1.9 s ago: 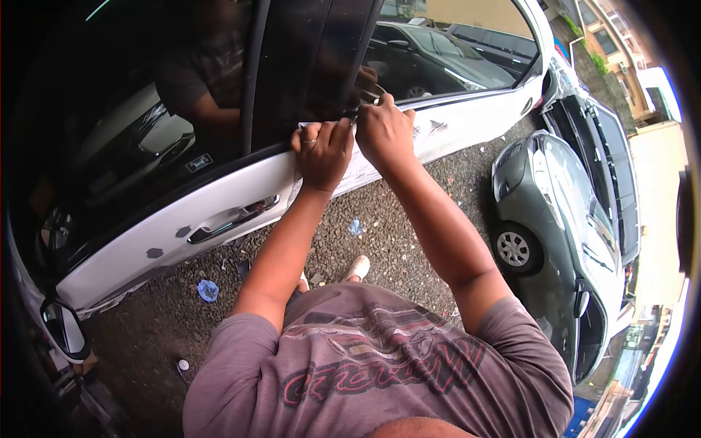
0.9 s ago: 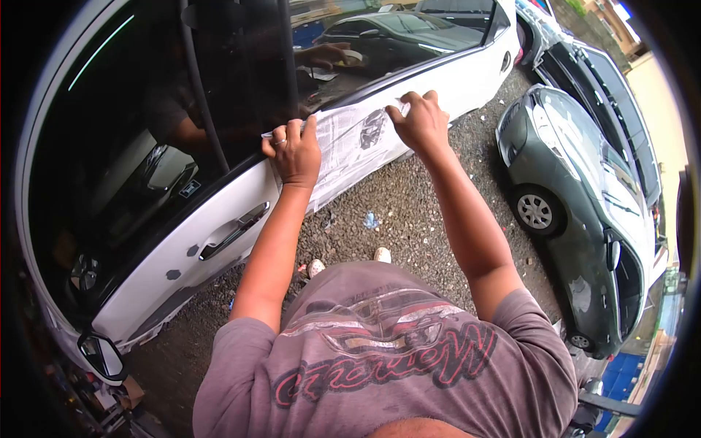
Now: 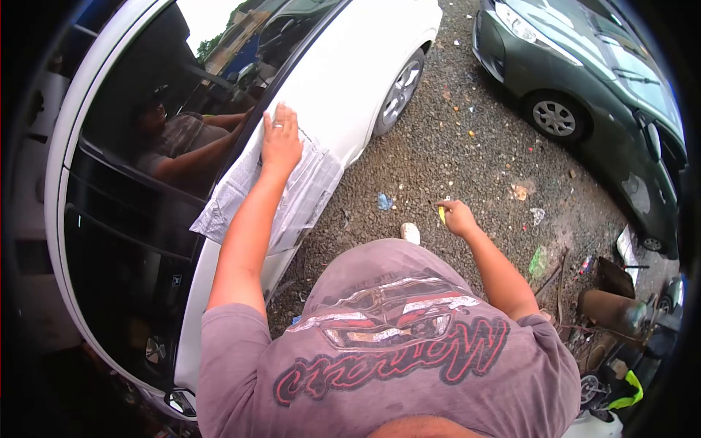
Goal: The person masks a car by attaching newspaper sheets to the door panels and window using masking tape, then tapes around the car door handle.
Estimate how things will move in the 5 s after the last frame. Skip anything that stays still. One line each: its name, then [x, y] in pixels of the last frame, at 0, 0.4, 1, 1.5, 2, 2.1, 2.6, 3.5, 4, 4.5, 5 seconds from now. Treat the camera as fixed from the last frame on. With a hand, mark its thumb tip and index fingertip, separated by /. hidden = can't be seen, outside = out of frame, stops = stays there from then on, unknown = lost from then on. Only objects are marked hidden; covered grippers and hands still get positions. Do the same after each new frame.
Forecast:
roll of masking tape: [442, 215] [415, 191] [387, 202] [389, 202] [396, 176] [400, 187] [407, 173] [433, 197] [447, 221] [361, 249] [322, 328]
short piece of masking tape: hidden hidden [372, 198] [332, 171] [299, 123] [298, 113] [287, 103] hidden hidden hidden hidden
left hand: [301, 140]/[292, 111] [367, 171]/[358, 146] [373, 198]/[371, 197] [326, 174]/[323, 174] [303, 127]/[300, 119] [302, 117]/[299, 109] [292, 108]/[287, 100] [285, 87]/[274, 74] [334, 267]/[329, 261] [356, 260]/[348, 249] [321, 332]/[320, 329]
right hand: [447, 213]/[437, 205] [418, 202]/[419, 175] [385, 203]/[385, 204] [383, 176]/[378, 177] [392, 177]/[389, 173] [394, 189]/[391, 186] [403, 175]/[399, 171] [431, 200]/[428, 193] [451, 223]/[448, 213] [364, 252]/[356, 242] [324, 337]/[318, 325]

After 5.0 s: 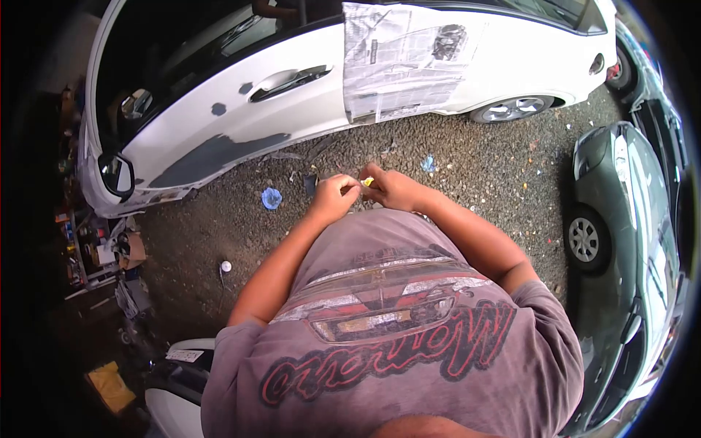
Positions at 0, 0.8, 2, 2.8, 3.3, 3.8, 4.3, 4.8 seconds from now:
roll of masking tape: [368, 184] [370, 197] hidden hidden [473, 150] [497, 159] [512, 178] [495, 169]
left hand: [358, 190]/[357, 187] [295, 233]/[290, 226] [330, 283]/[329, 283] [337, 292]/[337, 292] [346, 257]/[342, 252] [368, 155]/[351, 149] [361, 115]/[348, 114] [365, 120]/[353, 116]
right hand: [364, 193]/[365, 179] [366, 196]/[363, 193] [470, 232]/[462, 232] [485, 228]/[483, 231] [471, 169]/[466, 171] [493, 180]/[489, 181] [507, 196]/[503, 195] [497, 176]/[489, 174]

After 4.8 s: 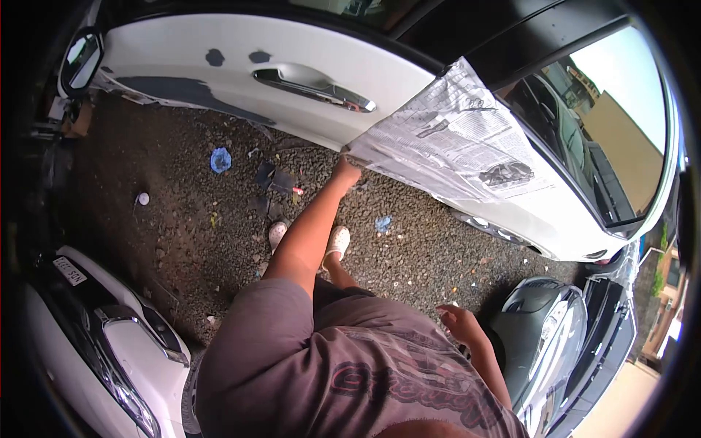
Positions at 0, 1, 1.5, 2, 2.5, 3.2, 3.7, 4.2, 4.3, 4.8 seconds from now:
roll of masking tape: [447, 311] [330, 248] [407, 219] [434, 184] [414, 166] [406, 165] [398, 183] [402, 197] [398, 193] [370, 142]
left hand: [359, 170]/[350, 154] [263, 227]/[260, 214] [337, 121]/[328, 86] [357, 109]/[331, 92] [354, 114]/[320, 102] [354, 114]/[331, 82] [338, 110]/[324, 84] [256, 227]/[244, 229] [266, 208]/[253, 211] [349, 141]/[352, 133]
right hand: [444, 319]/[439, 310] [327, 264]/[327, 235] [405, 237]/[410, 208] [436, 196]/[433, 174] [412, 172]/[414, 154] [400, 166]/[402, 152] [394, 189]/[394, 172] [402, 200]/[404, 182] [400, 200]/[400, 180] [373, 166]/[375, 142]

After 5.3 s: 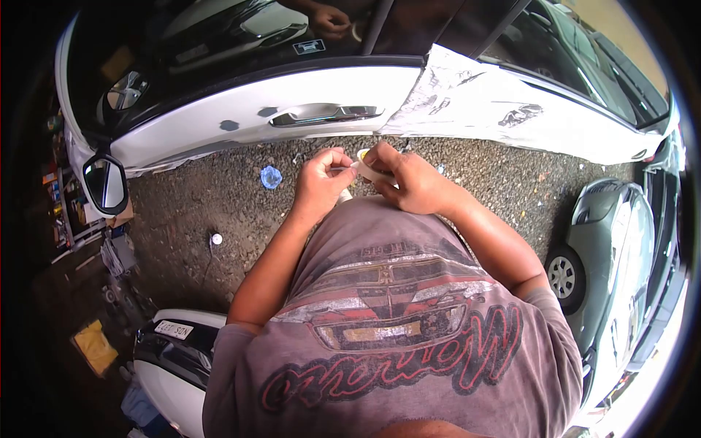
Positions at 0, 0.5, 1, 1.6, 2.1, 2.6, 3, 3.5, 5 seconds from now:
roll of masking tape: [371, 166] [386, 167] [386, 164] [395, 166] [391, 166] [407, 165] [417, 164] [415, 156] [413, 162]
left hand: [354, 170]/[351, 164] [360, 122]/[334, 108] [342, 122]/[328, 116] [293, 114]/[302, 123] [334, 106]/[343, 116] [303, 118]/[307, 123] [281, 127]/[278, 117] [326, 138]/[289, 125] [320, 142]/[315, 147]
right hand: [383, 183]/[374, 163] [394, 180]/[386, 156] [397, 179]/[385, 153] [401, 179]/[394, 154] [399, 179]/[390, 154] [411, 173]/[407, 149] [423, 175]/[418, 150] [421, 166]/[414, 143] [417, 172]/[413, 149]

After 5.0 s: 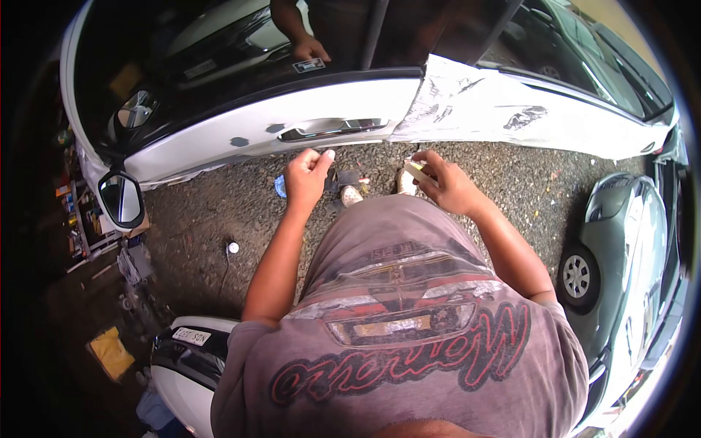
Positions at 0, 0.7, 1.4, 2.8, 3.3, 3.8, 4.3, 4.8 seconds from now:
roll of masking tape: [418, 172] [383, 163] [373, 168] [387, 181] [385, 185] [384, 183] [427, 167] [374, 61]
long strip of masking tape: hidden hidden [351, 166] [345, 176] [347, 184] [352, 182] [267, 171] [254, 183]
left hand: [328, 156]/[323, 160] [360, 171]/[358, 153] [348, 166]/[346, 167] [319, 178]/[314, 177] [317, 189]/[311, 187] [324, 195]/[319, 193] [232, 197]/[227, 199] [223, 202]/[218, 204]
right hand: [422, 182]/[417, 159] [394, 174]/[383, 152] [384, 181]/[373, 158] [379, 179]/[374, 166] [382, 182]/[381, 182] [379, 173]/[379, 174] [426, 143]/[424, 149] [376, 106]/[335, 49]

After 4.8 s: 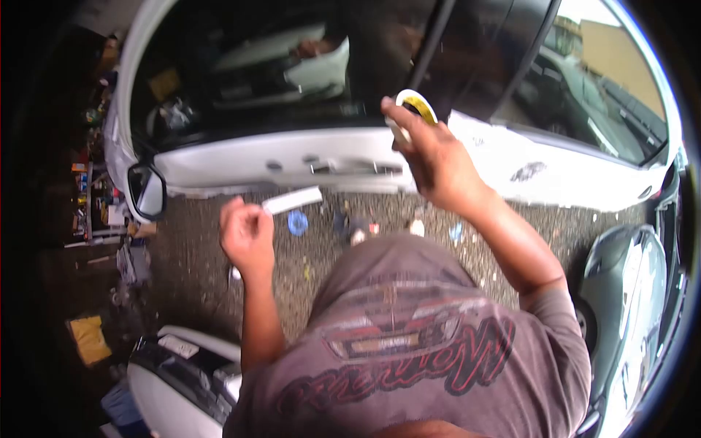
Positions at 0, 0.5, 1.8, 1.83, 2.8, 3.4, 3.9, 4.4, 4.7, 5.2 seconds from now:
long strip of masking tape: [292, 200] [278, 208] [335, 178] [335, 178] [347, 176] [344, 173] [345, 172] [346, 173] [343, 172] [337, 172]
left hand: [261, 211]/[257, 212] [253, 217]/[246, 217] [316, 177]/[315, 171] [316, 180]/[315, 173] [330, 188]/[335, 166] [324, 185]/[331, 161] [336, 179]/[356, 164] [336, 173]/[337, 169] [330, 170]/[331, 165] [321, 164]/[325, 159]

